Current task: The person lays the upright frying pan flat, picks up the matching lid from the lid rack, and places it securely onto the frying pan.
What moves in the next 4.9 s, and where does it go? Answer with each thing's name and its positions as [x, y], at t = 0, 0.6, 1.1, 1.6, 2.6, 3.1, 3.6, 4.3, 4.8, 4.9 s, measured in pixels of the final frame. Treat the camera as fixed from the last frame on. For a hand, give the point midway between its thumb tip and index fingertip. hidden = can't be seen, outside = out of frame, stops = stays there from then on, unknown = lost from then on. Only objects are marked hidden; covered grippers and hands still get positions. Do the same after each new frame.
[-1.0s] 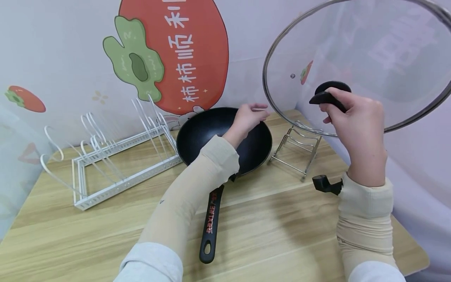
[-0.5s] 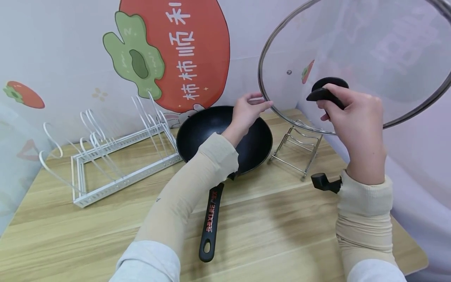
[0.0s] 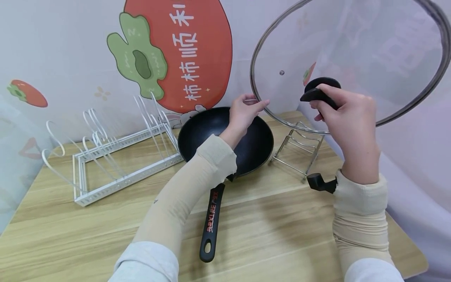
glass pan lid with black knob: [347, 64] [341, 63] [332, 65] [323, 66] [309, 69] [296, 71] [284, 73] [270, 75] [263, 73] [261, 71]
left hand: [264, 98] [257, 98] [249, 97] [242, 98] [228, 100] [219, 105] [214, 109] [207, 113] [203, 116] [203, 117]
right hand: [314, 94] [309, 96] [303, 97] [297, 96] [286, 103] [277, 106] [270, 105] [263, 104] [261, 100] [260, 98]

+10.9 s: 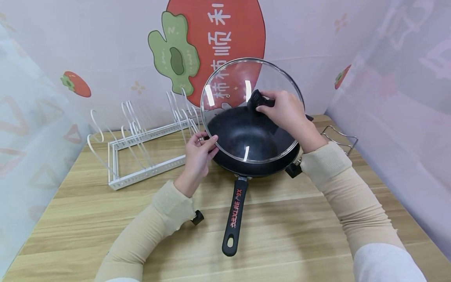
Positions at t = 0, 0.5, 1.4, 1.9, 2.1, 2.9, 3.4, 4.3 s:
glass pan lid with black knob: [253, 110] [254, 114] [253, 118] [253, 121] [252, 122] [251, 125] [250, 127] [249, 132]
left hand: [212, 135] [213, 138] [211, 139] [210, 142] [210, 142] [210, 145] stops
right hand: [260, 99] [259, 100] [258, 101] [257, 104] [256, 104] [254, 107] [253, 109] [252, 115]

